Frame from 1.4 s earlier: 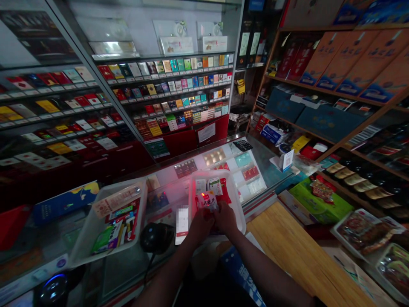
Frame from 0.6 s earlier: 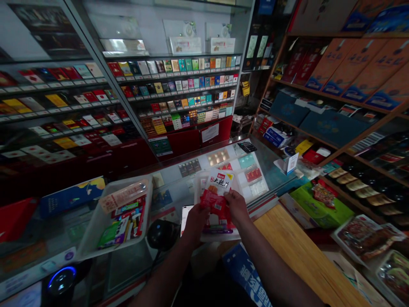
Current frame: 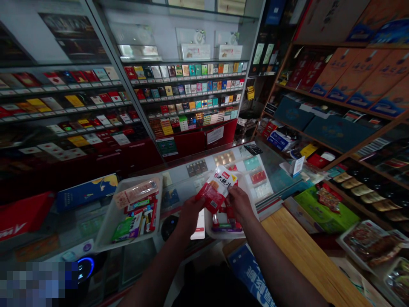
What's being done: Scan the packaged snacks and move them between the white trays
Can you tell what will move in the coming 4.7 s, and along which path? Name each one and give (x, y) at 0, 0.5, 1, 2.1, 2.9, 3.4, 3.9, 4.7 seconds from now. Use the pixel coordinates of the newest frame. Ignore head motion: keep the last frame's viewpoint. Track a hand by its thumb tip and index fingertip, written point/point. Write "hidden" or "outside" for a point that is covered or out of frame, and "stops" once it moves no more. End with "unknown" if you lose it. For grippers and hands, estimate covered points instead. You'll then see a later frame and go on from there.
red and white snack pouch: (216, 189) (208, 193) (196, 192) (186, 181) (181, 190) (178, 189) (147, 193) (151, 196)
left hand: (207, 197)/(209, 198) (192, 200)/(194, 202) (177, 196)/(180, 198) (165, 193)/(170, 193) (163, 195)/(162, 199) (158, 195)/(160, 197) (123, 194)/(127, 197) (146, 191)/(147, 184)
right hand: (229, 187)/(230, 192) (221, 182)/(221, 183) (205, 187)/(206, 186) (182, 193)/(184, 200) (186, 194)/(186, 198) (181, 195)/(180, 197) (146, 201)/(147, 204) (147, 205)/(151, 206)

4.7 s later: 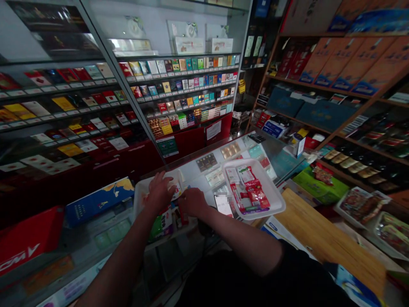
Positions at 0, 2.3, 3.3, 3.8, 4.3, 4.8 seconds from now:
red and white snack pouch: (173, 193) (162, 197) stops
red snack pouch: (255, 193) (261, 177) (239, 188) (229, 187) (219, 184) (209, 175)
left hand: (173, 186)/(171, 179) (255, 188)/(252, 187) (227, 184)/(227, 189) (215, 185)/(215, 189) (215, 183)/(215, 184) (206, 178)/(205, 178)
right hand: (180, 198)/(182, 200) (264, 179)/(262, 182) (247, 175)/(247, 178) (240, 175)/(240, 181) (222, 169)/(220, 173) (216, 185)/(216, 188)

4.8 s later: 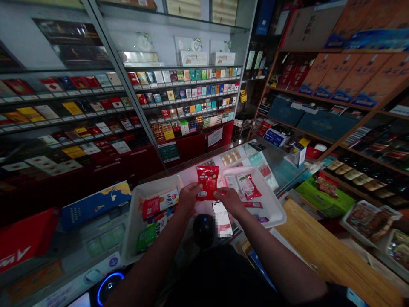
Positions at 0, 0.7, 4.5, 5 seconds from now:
red snack pouch: (207, 182) (204, 186) (160, 200) (160, 200)

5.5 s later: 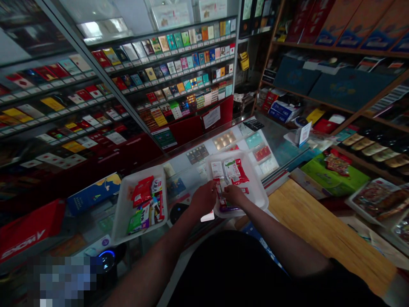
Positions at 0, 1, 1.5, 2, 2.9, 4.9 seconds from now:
long red snack stick: (220, 191) (221, 185) (223, 182) (217, 182) (194, 188) (159, 197)
left hand: (215, 189)/(218, 185) (218, 176)/(218, 183) (217, 182)/(216, 180) (208, 180)/(205, 180) (180, 183)/(179, 185) (140, 197)/(144, 196)
right hand: (224, 193)/(225, 197) (226, 190)/(226, 190) (234, 183)/(236, 177) (234, 180)/(232, 183) (209, 192)/(207, 191) (173, 196)/(171, 198)

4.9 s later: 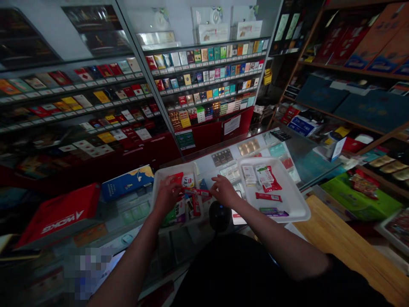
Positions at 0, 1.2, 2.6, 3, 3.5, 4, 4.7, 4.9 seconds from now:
long white snack stick: hidden hidden (261, 185) (267, 186) (265, 188) (274, 178) (253, 175) (245, 174)
left hand: (180, 188)/(182, 188) (195, 191)/(195, 183) (265, 189)/(265, 184) (275, 185)/(272, 189) (271, 180)/(267, 181) (272, 185)/(269, 184) (245, 174)/(242, 178) (244, 178)/(238, 179)
right hand: (213, 191)/(211, 193) (210, 192)/(211, 190) (264, 184)/(262, 186) (267, 182)/(267, 187) (268, 183)/(267, 189) (282, 167)/(279, 174) (265, 170)/(264, 176) (256, 174)/(257, 178)

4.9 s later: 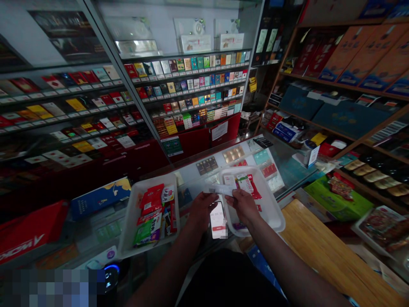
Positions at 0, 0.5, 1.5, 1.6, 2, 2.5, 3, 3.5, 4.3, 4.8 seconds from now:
long white snack stick: (220, 189) (211, 191) (201, 195) (200, 196) (192, 204) (191, 205) (193, 207) (184, 205) (152, 200) (157, 196)
left hand: (217, 195)/(213, 195) (211, 198)/(211, 195) (193, 199)/(192, 200) (190, 199)/(189, 201) (178, 203)/(179, 204) (173, 203)/(176, 207) (175, 205)/(177, 207) (167, 201)/(169, 201) (136, 201)/(138, 201) unknown
right hand: (230, 189)/(233, 192) (221, 194)/(221, 194) unknown

